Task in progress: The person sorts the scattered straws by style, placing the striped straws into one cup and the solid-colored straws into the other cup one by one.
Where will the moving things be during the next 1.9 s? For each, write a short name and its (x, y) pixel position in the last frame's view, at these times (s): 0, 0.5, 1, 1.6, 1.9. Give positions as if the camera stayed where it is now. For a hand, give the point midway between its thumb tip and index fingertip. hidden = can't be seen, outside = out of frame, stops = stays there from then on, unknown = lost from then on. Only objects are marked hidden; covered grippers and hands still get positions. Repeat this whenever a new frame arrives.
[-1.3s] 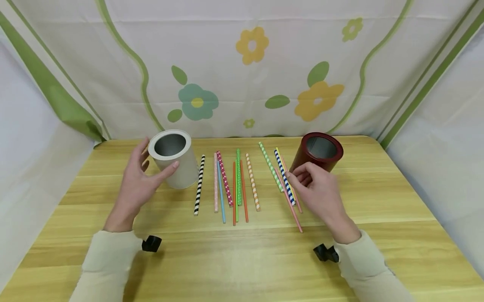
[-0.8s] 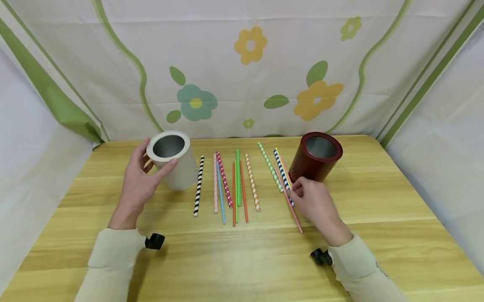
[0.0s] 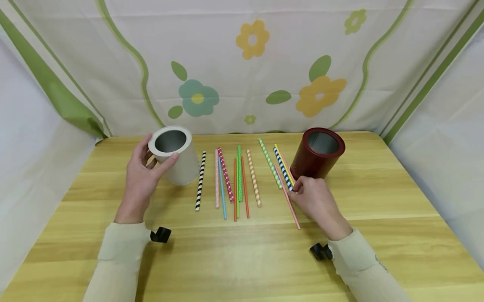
blue and white striped straw: (284, 169) (282, 170) (275, 160) (236, 137) (217, 118)
right hand: (293, 195) (294, 195) (290, 189) (257, 169) (233, 156)

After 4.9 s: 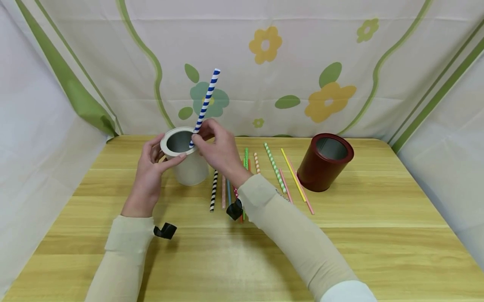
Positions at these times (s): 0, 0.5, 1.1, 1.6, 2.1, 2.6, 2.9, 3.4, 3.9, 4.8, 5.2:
blue and white striped straw: (204, 109) (197, 142) (192, 145) stops
green and white striped straw: (275, 168) (275, 168) (275, 168) (275, 168) (275, 168) (274, 168) (274, 169) (273, 168) (272, 161) (275, 152) (274, 151)
right hand: (192, 133) (190, 130) (201, 135) (253, 158) (276, 171) (277, 175) (275, 176) (274, 174) (273, 168) (273, 163) (272, 163)

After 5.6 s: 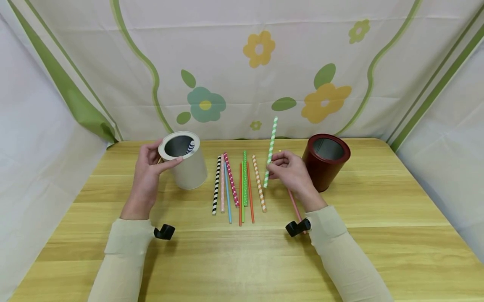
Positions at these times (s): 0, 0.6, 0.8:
green and white striped straw: (271, 153) (260, 137) (249, 127)
right hand: (270, 163) (256, 150) (243, 142)

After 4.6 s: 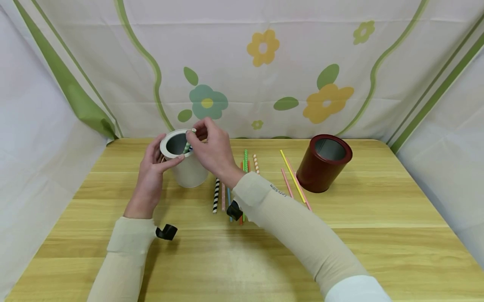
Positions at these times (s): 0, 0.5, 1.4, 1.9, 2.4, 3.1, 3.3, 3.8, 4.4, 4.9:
orange and white striped straw: (256, 164) (256, 164) (256, 164) (256, 164) (256, 164) (260, 182) (262, 182) (263, 183) (263, 180) (264, 170)
right hand: (189, 130) (189, 131) (239, 147) (260, 163) (261, 174) (259, 177) (261, 178) (261, 178) (262, 173) (264, 165)

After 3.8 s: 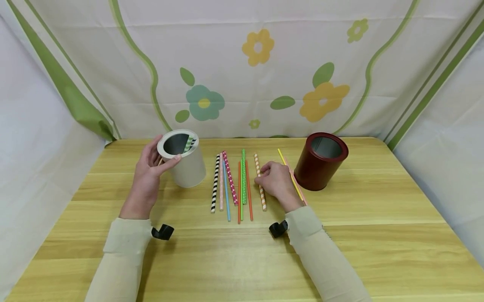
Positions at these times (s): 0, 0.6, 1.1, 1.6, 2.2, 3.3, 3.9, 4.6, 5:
orange and white striped straw: (260, 181) (260, 178) (260, 169) (263, 160) (269, 151) (274, 146) (275, 144) (276, 141) (265, 130)
right hand: (259, 177) (259, 172) (261, 164) (265, 157) (271, 150) (274, 144) (276, 141) (276, 139) (267, 130)

